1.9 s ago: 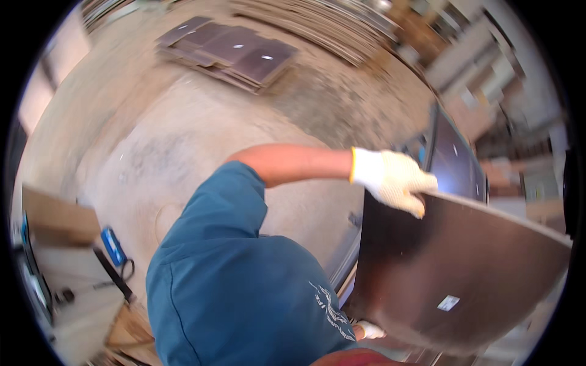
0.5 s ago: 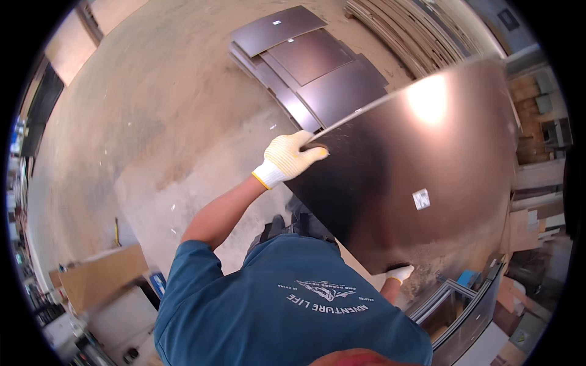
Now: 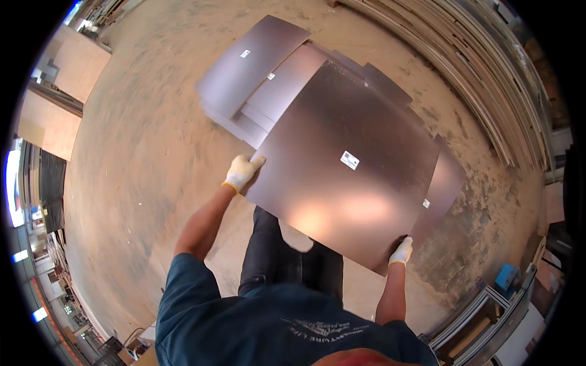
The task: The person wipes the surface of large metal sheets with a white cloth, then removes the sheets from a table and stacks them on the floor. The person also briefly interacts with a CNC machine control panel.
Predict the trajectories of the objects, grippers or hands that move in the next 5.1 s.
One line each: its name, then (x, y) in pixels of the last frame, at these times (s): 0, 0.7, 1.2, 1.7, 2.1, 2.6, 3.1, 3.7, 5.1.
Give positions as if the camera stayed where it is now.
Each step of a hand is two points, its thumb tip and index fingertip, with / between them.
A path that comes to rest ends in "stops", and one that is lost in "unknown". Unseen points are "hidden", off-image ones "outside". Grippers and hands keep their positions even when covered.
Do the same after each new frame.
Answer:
glossy brown sheet with white label: (346, 165) (303, 94) (308, 101) (284, 75) stops
left hand: (263, 161)/(256, 167) (254, 114)/(241, 119) (260, 125)/(260, 136) (276, 163)/(270, 165) (326, 189)/(320, 181) (380, 242)/(376, 236) (434, 291)/(433, 285) (423, 324)/(422, 320) (436, 358)/(438, 353)
right hand: (409, 236)/(402, 235) (363, 170)/(370, 174) (360, 158)/(362, 157) (281, 262)/(278, 263) (273, 267)/(272, 264) (336, 314)/(334, 310) (338, 326)/(337, 322) (384, 356)/(383, 354) outside

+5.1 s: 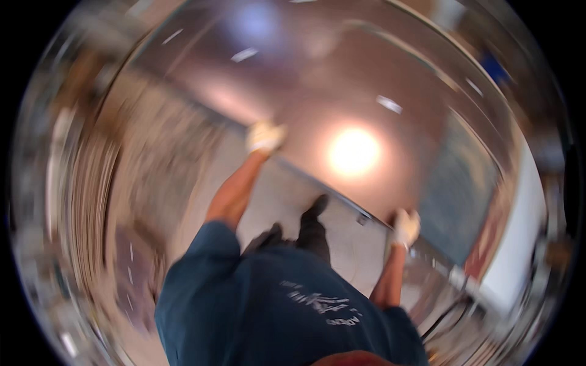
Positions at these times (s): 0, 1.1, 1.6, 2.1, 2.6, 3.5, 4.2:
glossy brown sheet with white label: (368, 124) (274, 224) (202, 251) (127, 252) (129, 279) (122, 276) (131, 268)
left hand: (284, 130)/(276, 130) (213, 223)/(213, 224) (163, 289)/(169, 281) (136, 298)/(144, 297) (150, 308)/(160, 312) (141, 301)/(148, 305) (152, 296)/(160, 299)
right hand: (403, 215)/(405, 218) (373, 241)/(370, 239) (337, 229)/(333, 216) (174, 205)/(183, 198) (143, 225)/(150, 226) (141, 243)/(149, 241) (158, 242)/(162, 244)

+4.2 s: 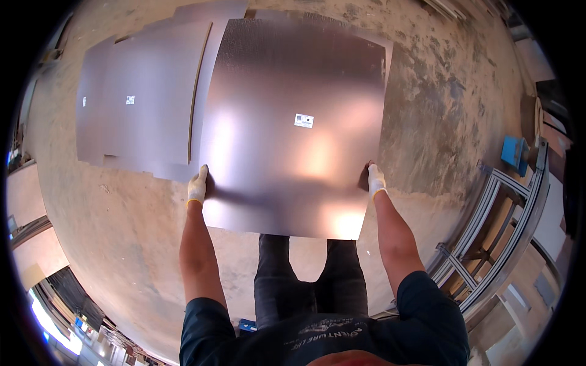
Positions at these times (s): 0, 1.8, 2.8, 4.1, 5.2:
glossy brown sheet with white label: (296, 125) (290, 113) (259, 85) stops
left hand: (204, 166)/(204, 173) (226, 182)/(231, 186) (304, 215)/(296, 210) (511, 225)/(515, 216) (508, 226)/(505, 213)
right hand: (369, 161)/(364, 166) (353, 151)/(357, 143) (342, 275)/(339, 272) (463, 292)/(461, 295) (439, 307)/(434, 303)

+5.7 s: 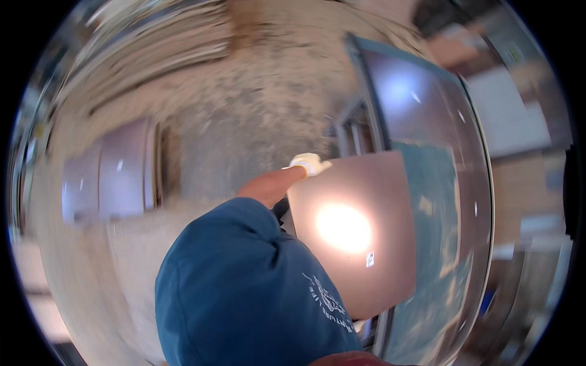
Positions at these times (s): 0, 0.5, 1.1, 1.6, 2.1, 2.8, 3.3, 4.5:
glossy brown sheet with white label: (359, 238) (306, 201) (159, 160) (131, 170) (138, 170) (134, 174) (125, 168) (125, 168)
left hand: (329, 164)/(314, 165) (222, 167)/(218, 173) (127, 217)/(137, 227) (130, 224)/(141, 226) (157, 221)/(170, 222) (157, 219)/(166, 223) (167, 178)/(171, 182) (364, 59)/(362, 52)
right hand: (375, 307)/(366, 304) (383, 219)/(383, 221) (226, 99)/(239, 101) (130, 112)/(139, 108) (162, 117)/(175, 115) (165, 121)/(172, 121) (285, 211)/(287, 219) (381, 142)/(388, 149)

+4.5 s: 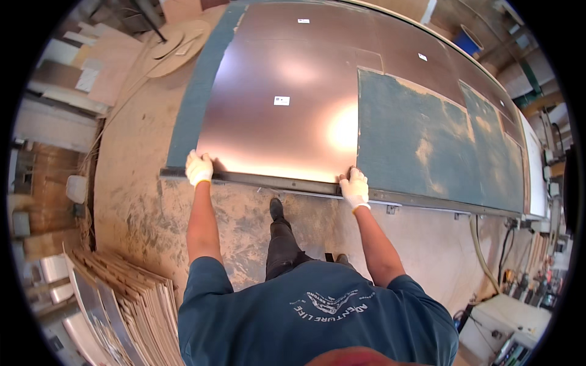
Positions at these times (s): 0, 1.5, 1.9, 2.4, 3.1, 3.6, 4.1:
glossy brown sheet with white label: (282, 110) (333, 241) (343, 316) outside outside outside outside
left hand: (207, 153)/(195, 151) (252, 289)/(253, 288) (292, 352)/(294, 344) outside outside outside outside
right hand: (342, 179)/(352, 171) (390, 228)/(387, 231) (401, 271)/(398, 271) (403, 313)/(398, 302) outside outside outside

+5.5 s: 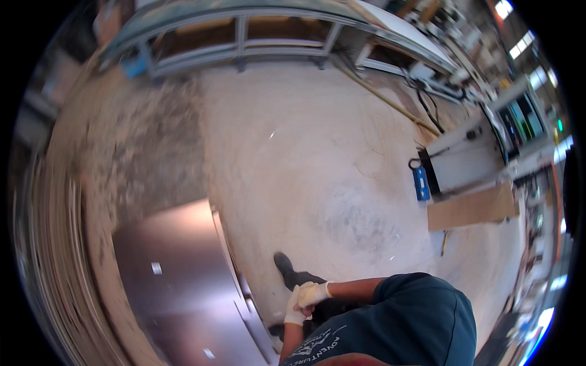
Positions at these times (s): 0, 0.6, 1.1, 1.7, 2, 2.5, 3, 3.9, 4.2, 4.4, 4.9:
left hand: (300, 287)/(310, 284) (246, 227)/(246, 231) (243, 118)/(239, 118) (231, 121)/(228, 127) (236, 106)/(234, 113) (219, 20)/(218, 24) (220, 5)/(214, 10) (206, 3)/(199, 5) (205, 3)/(198, 7) (203, 8)/(195, 13) (197, 17)/(191, 23)
right hand: (298, 306)/(301, 311) (331, 218)/(332, 218) (332, 165)/(330, 175) (335, 91)/(333, 97) (306, 51)/(303, 54) (279, 14)/(277, 16) outside outside/(263, 0) (263, 1)/(266, 3) (263, 4)/(267, 7) (272, 13)/(277, 17)

